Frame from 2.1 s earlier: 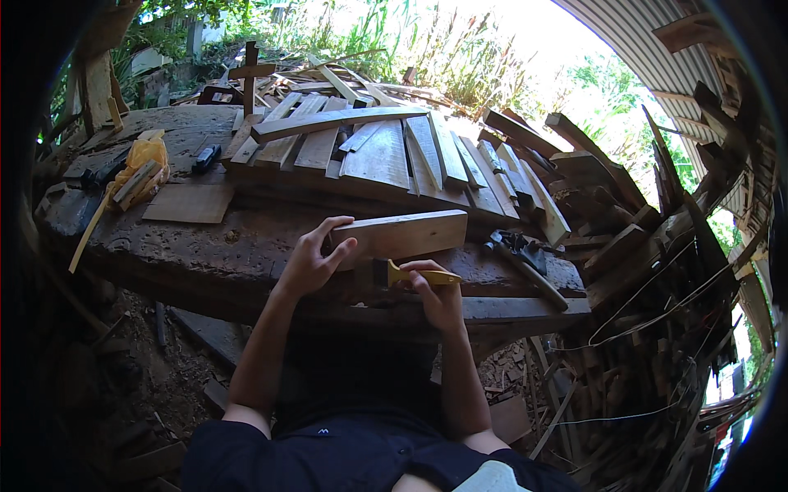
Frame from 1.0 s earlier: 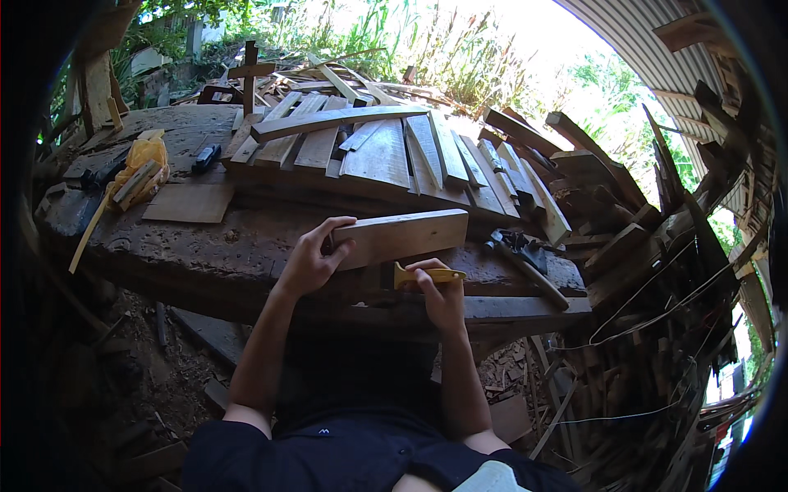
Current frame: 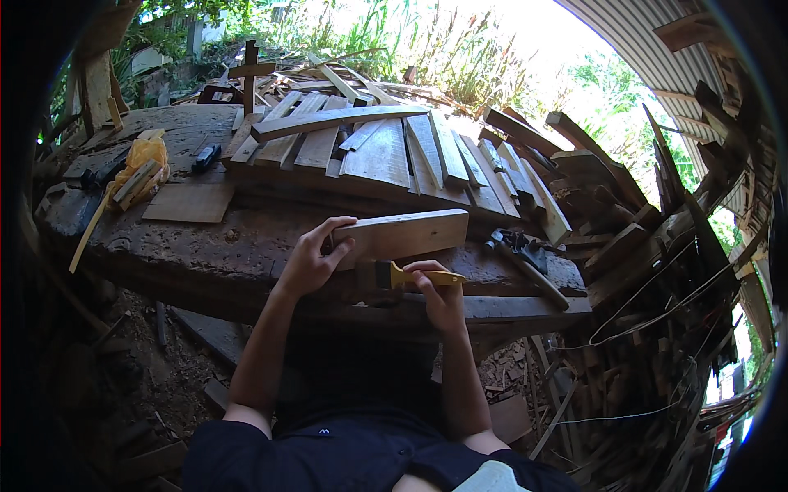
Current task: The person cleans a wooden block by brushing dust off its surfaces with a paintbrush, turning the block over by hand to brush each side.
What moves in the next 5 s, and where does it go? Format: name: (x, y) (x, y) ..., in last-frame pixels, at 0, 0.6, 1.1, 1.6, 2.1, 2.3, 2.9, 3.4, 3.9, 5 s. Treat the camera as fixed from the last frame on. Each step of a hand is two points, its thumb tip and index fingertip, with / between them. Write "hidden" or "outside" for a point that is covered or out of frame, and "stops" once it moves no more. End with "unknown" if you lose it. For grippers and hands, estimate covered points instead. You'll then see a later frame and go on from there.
yellow-handled paintbrush: (408, 277) (423, 252) (400, 274) (420, 267) (403, 268) (426, 259) (411, 258) (427, 261) (406, 265) (440, 251)
right hand: (423, 269)/(415, 261) (429, 263)/(421, 253) (415, 274)/(405, 262) (427, 269)/(419, 257) (415, 272)/(407, 260) (428, 268)/(423, 256) (417, 269)/(410, 259) (431, 265)/(424, 254) (410, 271)/(402, 264) (446, 256)/(441, 250)

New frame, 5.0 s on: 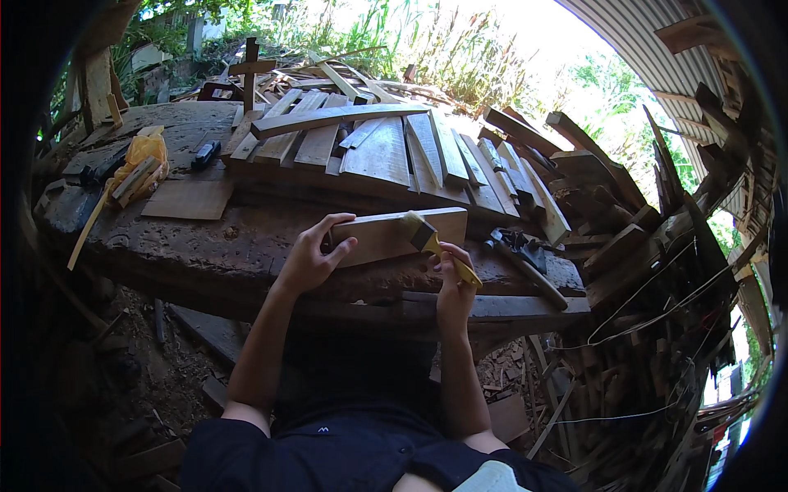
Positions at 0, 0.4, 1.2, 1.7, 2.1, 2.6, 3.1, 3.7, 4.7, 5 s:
yellow-handled paintbrush: (440, 250) (444, 257) (418, 267) (438, 251) (431, 252) (406, 263) (445, 249) (424, 261) (430, 264) (431, 268)
right hand: (445, 255)/(441, 248) (449, 259)/(442, 254) (435, 262)/(425, 258) (435, 260)/(428, 252) (434, 261)/(427, 252) (412, 271)/(404, 263) (449, 257)/(442, 247) (425, 266)/(415, 264) (438, 265)/(428, 263) (444, 264)/(436, 260)

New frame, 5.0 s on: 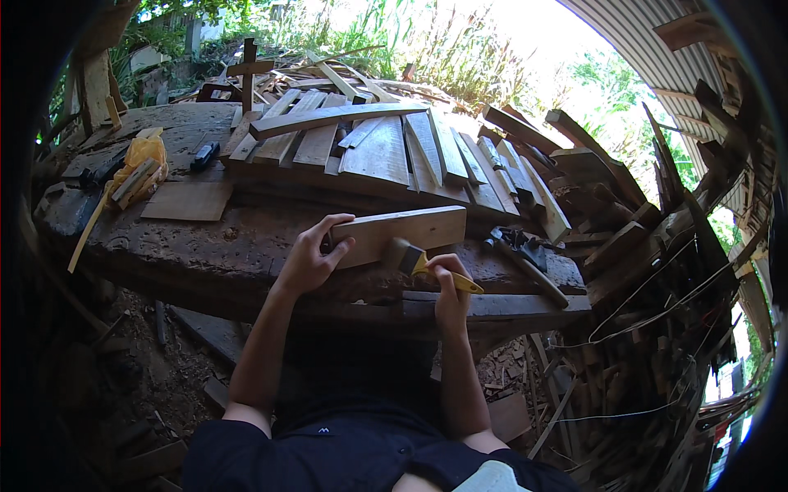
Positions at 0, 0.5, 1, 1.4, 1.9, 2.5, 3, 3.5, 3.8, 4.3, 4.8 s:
yellow-handled paintbrush: (431, 267) (436, 258) (450, 244) (456, 250) (422, 262) (454, 260) (431, 263) (454, 247) (443, 257) (465, 242) (433, 265)
right hand: (443, 263)/(436, 260) (440, 259)/(433, 255) (450, 251)/(446, 245) (457, 252)/(455, 243) (427, 268)/(420, 259) (455, 258)/(450, 253) (439, 264)/(435, 260) (451, 254)/(448, 248) (442, 260)/(438, 254) (467, 249)/(463, 242) (445, 264)/(436, 257)

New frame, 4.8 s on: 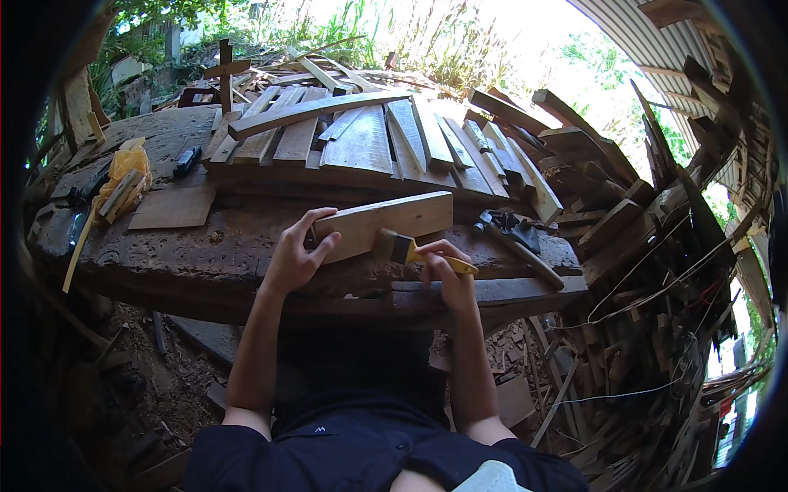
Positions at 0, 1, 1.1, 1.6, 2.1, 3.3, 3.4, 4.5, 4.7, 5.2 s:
yellow-handled paintbrush: (422, 253) (443, 239) (418, 255) (433, 232) (430, 245) (432, 245) (446, 232) (429, 248) (456, 227) (445, 236)
right hand: (435, 251)/(425, 245) (452, 240)/(440, 233) (434, 250)/(422, 244) (431, 248)/(419, 238) (436, 247)/(425, 238) (445, 244)/(433, 242) (450, 237)/(438, 232) (436, 246)/(433, 238) (459, 232)/(457, 223) (452, 239)/(446, 230)

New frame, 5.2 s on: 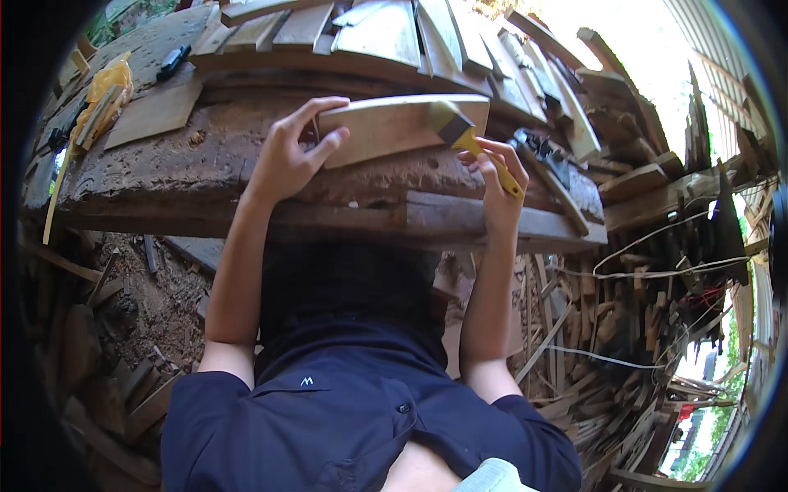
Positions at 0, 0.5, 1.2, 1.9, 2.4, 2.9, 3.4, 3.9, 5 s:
yellow-handled paintbrush: (475, 148) (457, 158) (466, 166) (480, 150) (476, 147) (486, 155) (495, 146) (478, 156) (521, 159)
left hand: (338, 133)/(342, 107) (337, 137)/(342, 111) (340, 136)/(343, 109) (342, 136)/(345, 107) (340, 136)/(344, 110) (341, 136)/(343, 110) (341, 136)/(343, 110) (340, 136)/(342, 110) (347, 140)/(324, 76)
right hand: (483, 153)/(477, 142) (464, 165)/(456, 154) (482, 166)/(475, 157) (485, 155)/(480, 144) (482, 152)/(474, 143) (503, 152)/(496, 148) (500, 151)/(496, 148) (487, 155)/(483, 155) (532, 157)/(523, 153)

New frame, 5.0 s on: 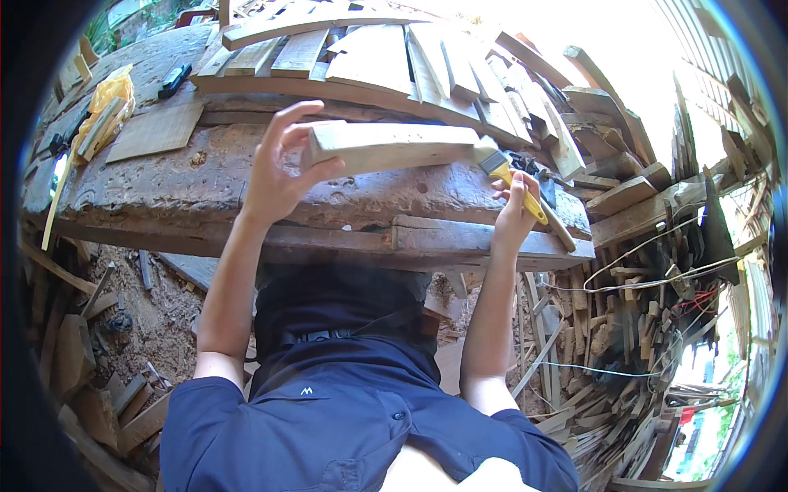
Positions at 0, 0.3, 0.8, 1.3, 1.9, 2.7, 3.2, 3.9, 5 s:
wooden block: (392, 146) (407, 91) (486, 107) (527, 164) (496, 130) (388, 140) (388, 149) (360, 137) (383, 159)
yellow-handled paintbrush: (508, 178) (495, 171) (517, 181) (629, 192) (620, 168) (529, 208) (531, 204) (526, 177) (392, 168)
left hand: (343, 163)/(323, 101) (403, 56)/(395, 8) (548, 100)/(542, 65) (543, 203)/(532, 157) (529, 171)/(513, 125) (439, 177)/(454, 131) (421, 219)/(447, 174) (438, 181)/(440, 154) (299, 177)/(295, 145)
right hand: (519, 176)/(510, 172) (497, 175)/(494, 168) (525, 183)/(523, 170) (645, 194)/(631, 181) (633, 180)/(634, 164) (542, 221)/(539, 200) (555, 220)/(553, 201) (537, 185)/(532, 173) (393, 163)/(395, 163)

